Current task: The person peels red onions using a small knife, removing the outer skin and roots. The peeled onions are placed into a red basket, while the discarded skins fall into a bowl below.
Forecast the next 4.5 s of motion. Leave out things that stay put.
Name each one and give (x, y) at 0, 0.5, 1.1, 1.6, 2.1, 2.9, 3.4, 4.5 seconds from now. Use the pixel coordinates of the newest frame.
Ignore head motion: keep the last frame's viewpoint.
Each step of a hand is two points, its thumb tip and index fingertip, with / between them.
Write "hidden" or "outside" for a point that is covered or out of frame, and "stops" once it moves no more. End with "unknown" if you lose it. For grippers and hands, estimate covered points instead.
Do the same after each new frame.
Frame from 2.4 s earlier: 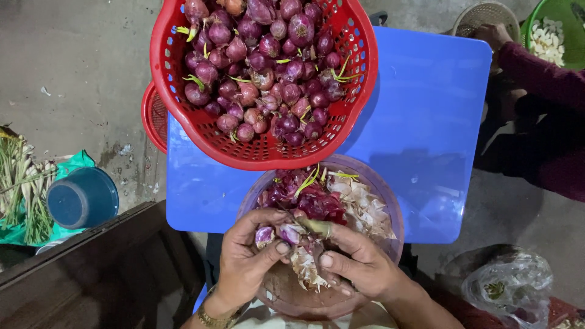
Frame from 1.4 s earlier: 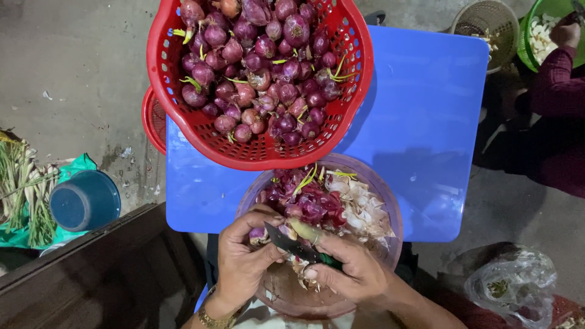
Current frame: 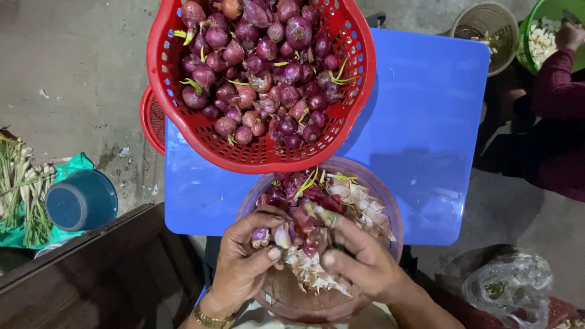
small knife with green handle: (325, 239) (302, 255) (325, 241) (321, 239) (327, 244) (315, 269) (309, 266) (313, 264)
pair of small red onion bulbs: (272, 237) (271, 239) (276, 240) (181, 251) hidden hidden hidden hidden
left hand: (280, 248)/(281, 222) (289, 253)/(280, 233) (284, 251)/(282, 233) (163, 266)/(186, 238) (152, 132)/(154, 142) (282, 261)/(278, 249) (295, 260)/(278, 249) (299, 253)/(285, 241)
right hand: (323, 257)/(309, 212) (310, 275)/(295, 232) (321, 255)/(310, 217) (323, 252)/(312, 208) (317, 243)/(316, 196) (323, 278)/(308, 231) (319, 289)/(298, 238) (321, 286)/(303, 231)

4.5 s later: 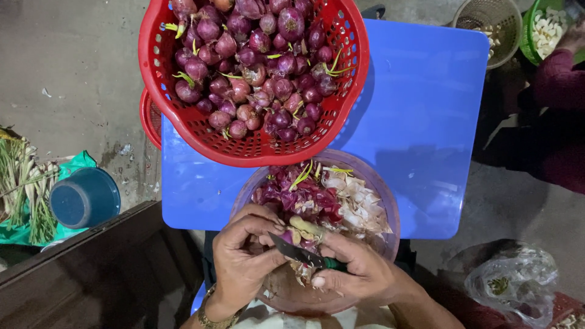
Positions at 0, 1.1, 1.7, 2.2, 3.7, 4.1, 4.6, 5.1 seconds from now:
small knife with green handle: (307, 256) (324, 253) (321, 246) (330, 234) (352, 238) (352, 250) (320, 262) (305, 256)
small red onion: (286, 238) (289, 232) (294, 242) (126, 193) hidden hidden hidden hidden
small red onion: hidden hidden hidden hidden hidden (238, 200) (283, 241) (279, 239)
left hand: (292, 244)/(279, 233) (286, 248)/(284, 234) (293, 252)/(289, 240) (106, 188)/(126, 200) (286, 127)/(274, 110) (253, 207)/(252, 180) (291, 256)/(284, 232) (289, 255)/(278, 236)
right hand: (314, 277)/(298, 223) (330, 266)/(306, 217) (323, 257)/(306, 217) (329, 259)/(333, 238) (338, 267)/(342, 213) (342, 265)/(335, 237) (326, 269)/(306, 229) (312, 277)/(301, 235)

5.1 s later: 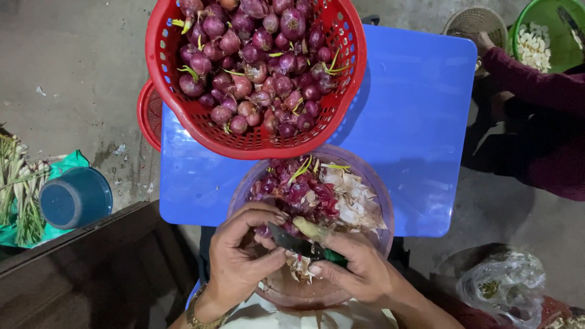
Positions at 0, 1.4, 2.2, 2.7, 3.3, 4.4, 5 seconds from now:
small knife with green handle: (306, 246) (311, 254) (304, 248) (303, 240) (319, 236) (301, 244) (321, 230)
small red onion: (282, 228) (284, 236) (287, 229) (288, 241) (278, 222) (279, 226) (288, 234)
left hand: (290, 244)/(280, 225) (288, 254)/(277, 226) (291, 249)/(274, 232) (296, 248)/(280, 239) (273, 239)/(271, 217) (287, 237)/(268, 232) (277, 242)/(280, 222)
right hand: (313, 265)/(302, 225) (318, 266)/(298, 225) (312, 268)/(299, 224) (314, 258)/(303, 239) (321, 249)/(310, 204) (310, 261)/(293, 228) (322, 247)/(309, 211)

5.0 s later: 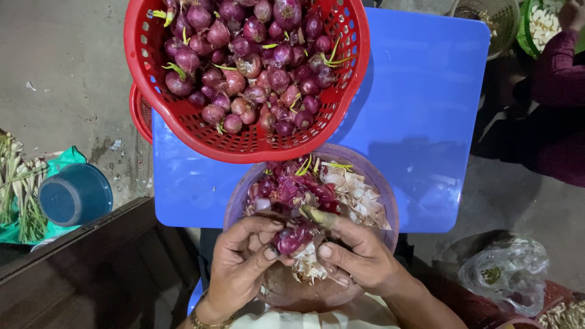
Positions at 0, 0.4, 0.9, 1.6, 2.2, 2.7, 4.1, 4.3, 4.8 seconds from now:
small knife with green handle: (322, 234) (317, 256) (304, 251) (322, 241) (318, 253) (303, 250) (312, 257) (311, 250) (321, 245)
left hand: (276, 251)/(278, 228) (285, 248)/(281, 224) (288, 242)/(278, 228) (282, 250)/(280, 231) (289, 247)/(283, 225) (288, 245)/(274, 232) (286, 252)/(276, 226) (286, 247)/(277, 226) (271, 235)/(283, 223)
right hand: (323, 253)/(309, 213) (320, 271)/(302, 223) (314, 273)/(300, 224) (322, 260)/(307, 220) (324, 266)/(300, 221) (315, 271)/(298, 225) (315, 271)/(301, 211) (313, 267)/(296, 227) (318, 259)/(306, 219)

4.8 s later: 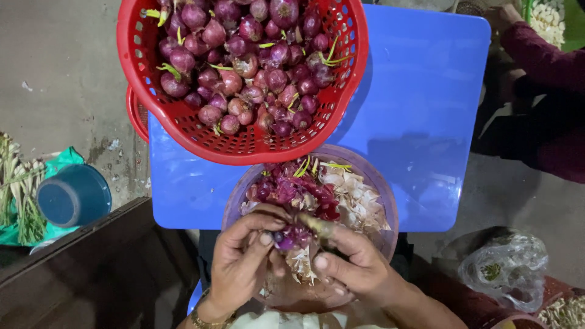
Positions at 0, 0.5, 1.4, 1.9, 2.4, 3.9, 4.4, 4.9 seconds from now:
small knife with green handle: (321, 247) (297, 246) (325, 242) (313, 258) (322, 246) (321, 245) (399, 211) hidden
small red onion: (282, 239) (276, 239) (278, 239) (286, 238) (286, 251) (246, 278) hidden hidden
left hand: (270, 238)/(282, 225) (288, 246)/(274, 229) (276, 250)/(278, 232) (284, 258)/(278, 231) (275, 266)/(279, 241) (245, 293)/(235, 267) (154, 143)/(149, 139) (163, 113)/(152, 109)
right hand: (318, 260)/(305, 220) (309, 266)/(293, 229) (326, 250)/(317, 207) (317, 277)/(299, 229) (327, 266)/(306, 244) (331, 272)/(320, 221) (381, 204)/(391, 181) (379, 213)/(382, 159)

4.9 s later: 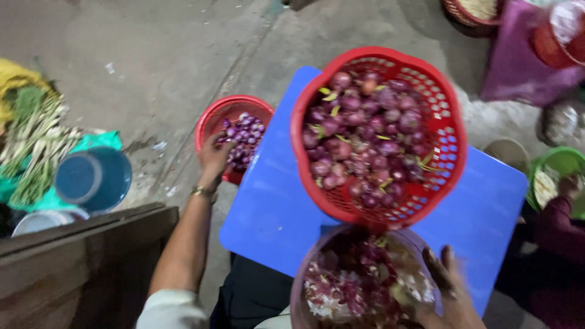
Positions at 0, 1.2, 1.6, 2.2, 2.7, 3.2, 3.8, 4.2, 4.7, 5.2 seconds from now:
small knife with green handle: hidden outside (394, 310) outside (371, 328) (376, 320) (380, 320) (393, 314) (372, 320) (380, 316)
small red onion: hidden hidden (364, 285) (359, 298) (372, 306) (364, 314) (369, 309) (357, 298) (364, 303) (367, 314)
left hand: (235, 141)/(226, 134) (410, 185)/(431, 157) (362, 299)/(359, 271) (358, 316)/(350, 286) (372, 324)/(362, 297) (372, 325)/(358, 312) (372, 324)/(358, 295) (354, 310)/(350, 281) (370, 316)/(358, 298) (373, 324)/(363, 306)
right hand: (415, 305)/(429, 254) outside/(437, 287) outside/(380, 303) outside/(379, 328) outside/(364, 318) outside/(367, 301) outside/(365, 304) (393, 325)/(387, 278) outside/(369, 295) outside/(367, 302)

